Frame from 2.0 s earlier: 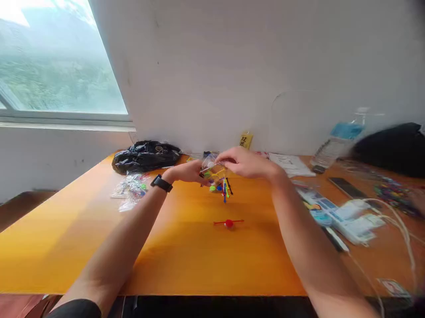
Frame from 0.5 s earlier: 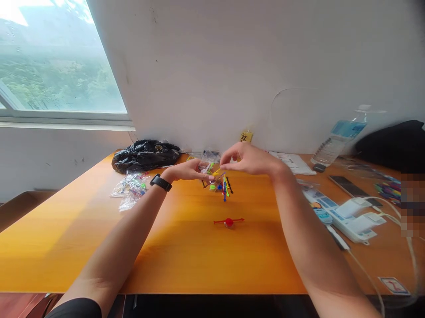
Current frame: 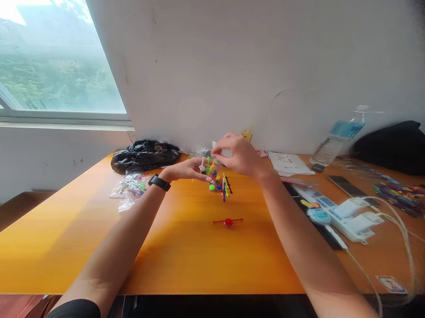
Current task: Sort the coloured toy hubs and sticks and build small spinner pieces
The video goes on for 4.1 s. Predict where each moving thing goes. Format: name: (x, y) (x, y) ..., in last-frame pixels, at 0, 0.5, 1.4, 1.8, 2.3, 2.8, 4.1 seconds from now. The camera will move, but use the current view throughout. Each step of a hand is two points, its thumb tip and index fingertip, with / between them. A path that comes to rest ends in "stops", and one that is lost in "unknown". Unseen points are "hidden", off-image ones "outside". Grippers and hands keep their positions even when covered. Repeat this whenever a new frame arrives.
clear zip bag of spinners: (209, 165) (212, 181) (197, 164) (198, 165) (201, 167) (205, 168) (209, 211)
red spinner: (228, 222) (228, 222) (228, 222) (224, 213) (218, 136) (211, 166) (222, 218)
left hand: (212, 181)/(217, 171) (203, 173)/(214, 154) (204, 173)/(207, 164) (204, 175)/(208, 166) (208, 179)/(211, 172) (209, 182)/(204, 180) (217, 209)/(219, 212)
right hand: (216, 154)/(214, 158) (213, 167)/(211, 172) (216, 213)/(216, 205) (217, 225)/(216, 222) (225, 129)/(227, 128) (215, 158)/(215, 162) (216, 201)/(216, 180)

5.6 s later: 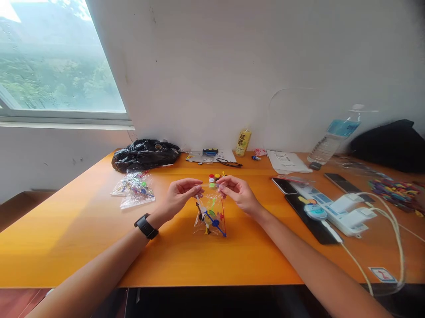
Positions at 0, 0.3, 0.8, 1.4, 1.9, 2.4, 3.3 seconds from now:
clear zip bag of spinners: (210, 215) (209, 216) (211, 213) (211, 213) (207, 222) (210, 222) (195, 204)
red spinner: (222, 217) (222, 219) (224, 216) (223, 215) (222, 223) (222, 222) (206, 206)
left hand: (202, 187)/(202, 183) (201, 190)/(200, 186) (196, 186)/(200, 185) (202, 189)/(201, 190) (209, 198)/(208, 190) (207, 197)/(203, 201) (188, 184)/(189, 186)
right hand: (219, 187)/(218, 185) (219, 189)/(217, 185) (225, 185)/(219, 186) (220, 188)/(217, 187) (214, 193)/(214, 194) (215, 199)/(217, 199) (214, 189)/(209, 190)

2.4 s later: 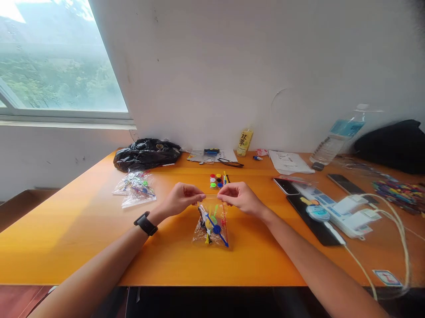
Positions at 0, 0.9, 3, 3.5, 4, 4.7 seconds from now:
clear zip bag of spinners: (211, 223) (196, 205) (163, 177) stops
red spinner: (224, 223) (206, 207) (166, 175) stops
round blue phone cooler: (318, 213) (318, 213) (318, 213) (318, 213) (321, 210) (324, 206)
left hand: (208, 197)/(204, 201) (189, 184)/(191, 185) (167, 186)/(169, 175) (164, 184)/(166, 176) (169, 187)/(173, 180) (269, 213)/(275, 210)
right hand: (216, 199)/(219, 199) (215, 189)/(210, 190) unknown

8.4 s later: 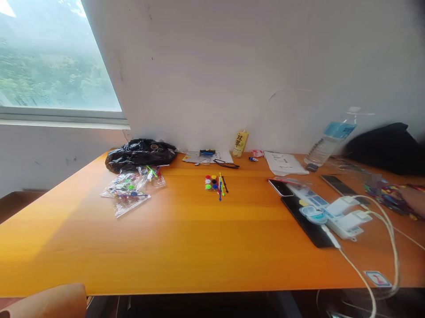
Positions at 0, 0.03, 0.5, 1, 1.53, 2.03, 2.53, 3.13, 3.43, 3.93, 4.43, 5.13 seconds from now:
green hub: (208, 186) (208, 186) (208, 186) (208, 186) (208, 186) (208, 186) (208, 186) (208, 186) (206, 187) (206, 196) stops

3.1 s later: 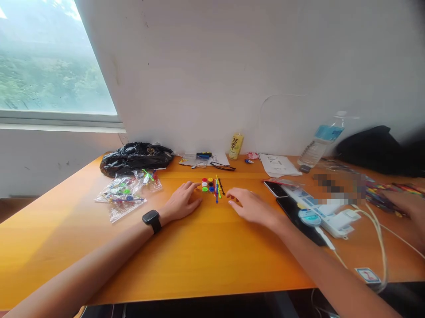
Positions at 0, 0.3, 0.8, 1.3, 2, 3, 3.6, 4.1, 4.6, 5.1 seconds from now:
green hub: (205, 189) (203, 189) (202, 198) (202, 197) (200, 197) (201, 197) (202, 198) (202, 200) stops
green stick: (219, 189) (219, 189) (219, 187) (220, 185) (216, 182) (204, 183) (207, 199) (206, 200) (204, 202) (203, 202)
left hand: (200, 199)/(203, 185) (201, 198)/(209, 189) (203, 200)/(206, 200) (205, 200)/(207, 197) (207, 201)/(204, 198) (208, 205)/(208, 196) (209, 203)/(208, 202) (208, 204)/(209, 200) (204, 204)/(210, 202) (204, 204)/(206, 203)
right hand: (231, 201)/(226, 200) (220, 188)/(218, 191) (221, 186)/(220, 190) (223, 184)/(223, 187) (219, 183)/(217, 183) (209, 193)/(210, 191) (207, 200)/(206, 202) (208, 203)/(207, 205) (209, 205)/(210, 208) (208, 203)/(208, 203)

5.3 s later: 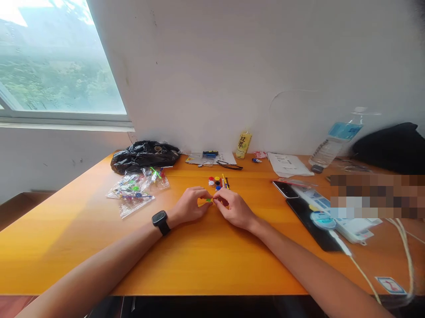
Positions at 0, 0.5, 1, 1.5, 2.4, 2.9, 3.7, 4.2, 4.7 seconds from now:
green hub: (209, 201) (213, 201) (210, 193) (207, 188) (191, 172) (191, 178) (189, 182) hidden hidden
green stick: (210, 201) (211, 202) (208, 194) (205, 188) (190, 172) (191, 179) (190, 181) (195, 179) (195, 179)
left hand: (211, 203)/(212, 201) (214, 200)/(217, 199) (211, 194)/(208, 190) (207, 188)/(205, 185) (188, 173)/(188, 174) (193, 178)/(191, 179) (191, 184)/(192, 179) (196, 190)/(200, 185) (206, 193)/(212, 190)
right hand: (215, 200)/(215, 203) (218, 195)/(215, 198) (219, 193)/(214, 181) (223, 187)/(226, 204) (223, 185)/(226, 201) (225, 184)/(226, 200) (226, 194)/(230, 195) (227, 194)/(227, 196) (228, 189)/(226, 192)

